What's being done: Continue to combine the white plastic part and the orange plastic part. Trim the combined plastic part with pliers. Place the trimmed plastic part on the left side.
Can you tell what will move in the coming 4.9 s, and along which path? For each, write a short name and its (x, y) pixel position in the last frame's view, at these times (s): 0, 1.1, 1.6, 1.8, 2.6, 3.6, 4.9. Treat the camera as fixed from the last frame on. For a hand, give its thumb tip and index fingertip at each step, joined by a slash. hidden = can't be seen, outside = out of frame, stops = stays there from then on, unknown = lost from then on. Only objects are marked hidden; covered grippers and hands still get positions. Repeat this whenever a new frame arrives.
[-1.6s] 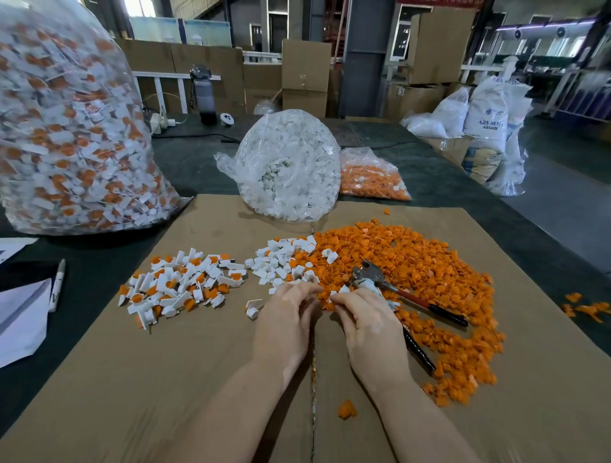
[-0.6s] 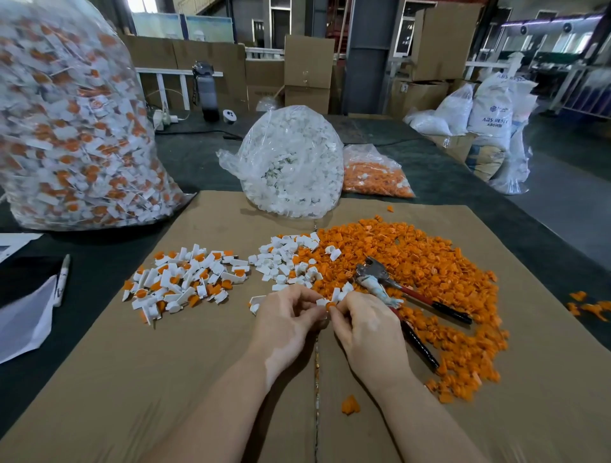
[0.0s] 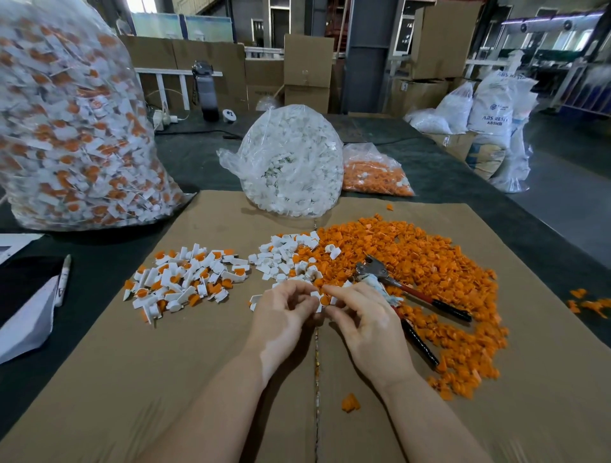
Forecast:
pliers with red and black handles: (396, 293) (389, 288) (357, 305) (357, 307) (368, 292) (396, 288) (396, 288)
white plastic part: (317, 299) (312, 279) (305, 275) (306, 275) (306, 279) (319, 297) (242, 280)
orange plastic part: (322, 302) (318, 281) (310, 274) (311, 274) (312, 281) (317, 304) (242, 283)
left hand: (316, 297)/(319, 291) (320, 280)/(317, 276) (310, 276)/(308, 274) (309, 276)/(307, 274) (310, 278)/(310, 275) (331, 305)/(331, 277) (269, 284)/(280, 273)
right hand: (328, 307)/(324, 283) (371, 286)/(393, 281) (343, 304)/(356, 321) (344, 305)/(350, 322) (347, 285)/(365, 295) (329, 304)/(326, 301) (346, 298)/(341, 296)

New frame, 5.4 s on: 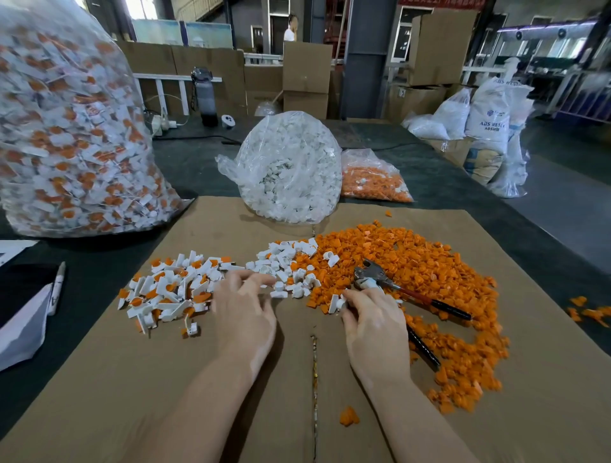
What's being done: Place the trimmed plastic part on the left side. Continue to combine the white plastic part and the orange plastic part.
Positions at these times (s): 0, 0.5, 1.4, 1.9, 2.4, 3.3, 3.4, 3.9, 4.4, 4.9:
white plastic part: hidden (333, 319) (315, 302) (315, 303) (319, 302) (320, 307) (318, 303) (317, 305) (313, 296) (308, 285)
orange plastic part: hidden hidden hidden (326, 310) (331, 306) (327, 311) (324, 308) (323, 310) (321, 299) (314, 289)
left hand: (265, 292)/(273, 277) (330, 312)/(337, 298) (321, 302)/(320, 299) (317, 300)/(317, 300) (317, 304)/(318, 301) (319, 310)/(321, 311) (315, 304)/(319, 303) (315, 305)/(324, 294) (319, 297)/(318, 292) (315, 286)/(312, 281)
right hand: (344, 314)/(346, 300) (335, 308)/(330, 307) (330, 315)/(329, 314) (336, 321)/(328, 312) (336, 306)/(331, 304) (325, 316)/(337, 328) (319, 315)/(330, 323) (326, 314)/(321, 298) (364, 292)/(382, 268) (373, 288)/(393, 293)

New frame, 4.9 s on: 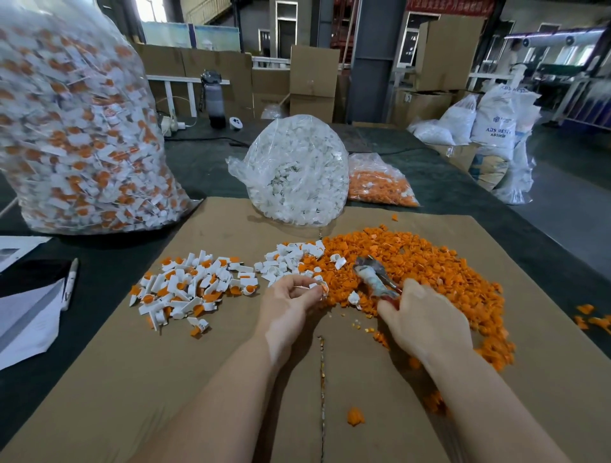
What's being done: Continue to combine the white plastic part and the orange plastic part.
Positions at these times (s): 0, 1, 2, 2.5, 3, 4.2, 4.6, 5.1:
pliers with red and black handles: (393, 297) (354, 315) (400, 300) stops
white plastic part: (316, 286) (306, 283) (326, 301) (326, 305) (324, 312) (322, 303) (239, 282) hidden
orange plastic part: (322, 290) (311, 285) (326, 309) (326, 312) (323, 317) (322, 308) (238, 286) hidden
left hand: (323, 287)/(319, 283) (309, 285)/(310, 281) (319, 290)/(329, 282) (334, 317)/(337, 294) (332, 320)/(336, 297) (328, 309)/(331, 284) (258, 281)/(259, 269) (260, 271)/(253, 248)
right hand: (380, 290)/(400, 296) (332, 305)/(351, 329) (344, 303)/(339, 281) (339, 313)/(333, 304) (330, 321)/(336, 322) (343, 306)/(337, 299) (345, 311)/(337, 305) (344, 312)/(336, 308)

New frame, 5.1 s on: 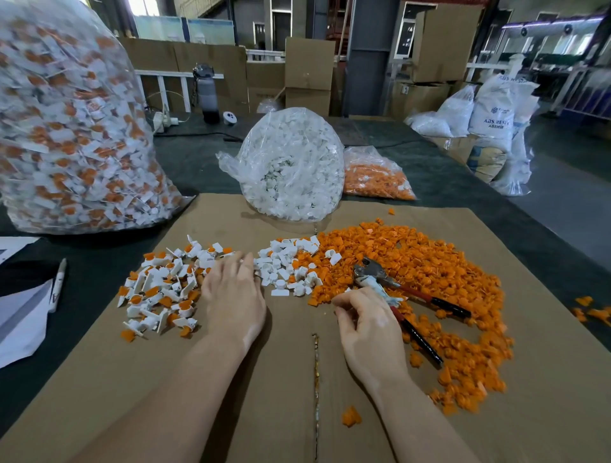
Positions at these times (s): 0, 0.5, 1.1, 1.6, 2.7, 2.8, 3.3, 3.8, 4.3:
white plastic part: hidden hidden hidden (299, 309) (321, 301) (322, 302) (323, 307) (317, 304) (317, 301)
orange plastic part: hidden hidden hidden (334, 314) (336, 304) (334, 305) (329, 311) (323, 308) (322, 306)
left hand: (253, 269)/(246, 245) (287, 266)/(278, 243) (317, 283)/(324, 266) (298, 302)/(304, 307) (323, 298)/(324, 305) (322, 298)/(324, 304) (319, 306)/(323, 313) (312, 299)/(321, 294) (320, 300)/(322, 296)
right hand: (339, 309)/(331, 305) (344, 310)/(334, 305) (354, 316)/(345, 293) (329, 321)/(337, 319) (339, 302)/(336, 301) (336, 304)/(335, 306) (332, 319)/(342, 327) (322, 313)/(326, 292) (325, 310)/(320, 294)

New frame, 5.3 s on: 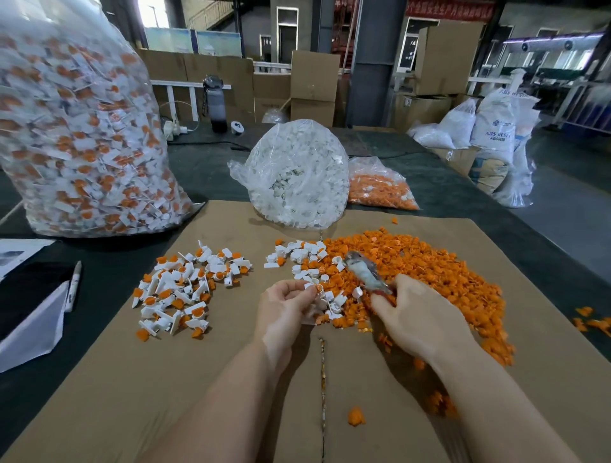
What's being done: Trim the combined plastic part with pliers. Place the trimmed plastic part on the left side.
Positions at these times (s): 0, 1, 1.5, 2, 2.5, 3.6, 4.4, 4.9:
pliers with red and black handles: (387, 294) (346, 316) (355, 310) (391, 299) stops
white plastic part: (309, 287) (299, 286) (297, 286) (314, 297) (326, 304) (329, 306) (330, 315) (328, 314)
orange plastic part: (315, 290) (304, 287) (302, 289) (317, 301) (328, 312) (328, 313) (328, 320) (326, 319)
left hand: (315, 288)/(315, 285) (302, 288)/(302, 286) (301, 286)/(300, 284) (316, 292)/(325, 285) (335, 315)/(334, 291) (332, 315)/(334, 292) (333, 319)/(342, 297) (335, 317)/(339, 295)
right hand: (370, 284)/(387, 291) (321, 305)/(341, 329) (333, 301)/(357, 311) (363, 300)/(376, 277) (339, 313)/(334, 308) (341, 312)/(340, 310) (336, 322)/(340, 325) (340, 318)/(334, 321)

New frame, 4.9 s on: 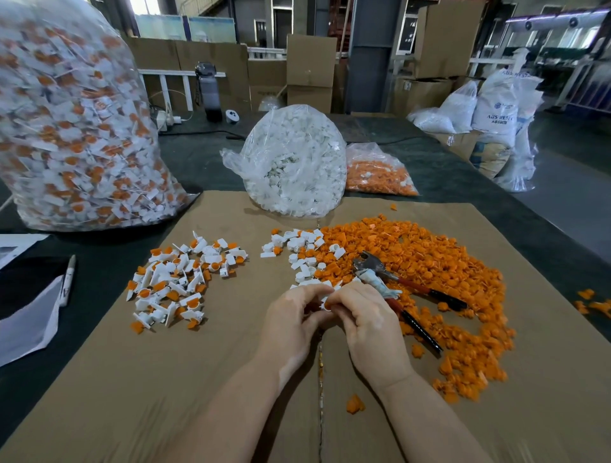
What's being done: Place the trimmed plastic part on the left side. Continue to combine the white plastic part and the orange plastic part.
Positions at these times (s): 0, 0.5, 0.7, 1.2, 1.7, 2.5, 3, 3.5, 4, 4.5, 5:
white plastic part: (325, 303) (276, 285) (245, 273) (240, 275) stops
orange plastic part: (323, 307) (280, 281) (249, 275) stops
orange plastic part: hidden hidden hidden hidden (322, 312) (333, 296) (335, 302) (327, 300) (329, 301) (324, 295) (320, 288)
left hand: (332, 306)/(336, 283) (285, 281)/(285, 261) (270, 283)/(248, 257) (311, 298)/(311, 288) (312, 286)/(322, 282) (324, 290)/(330, 289) (326, 298)/(332, 297) (320, 290)/(327, 289) (320, 291)/(327, 291) (325, 292)/(325, 290) (319, 283)/(320, 282)
right hand: (338, 306)/(331, 309) (353, 296)/(347, 291) (353, 300)/(347, 296) (328, 317)/(328, 314) (327, 316)/(325, 312) (340, 296)/(337, 298) (337, 310)/(347, 319) (329, 305)/(329, 286) (328, 302)/(325, 290) (349, 292)/(355, 273) (384, 295)/(414, 284)

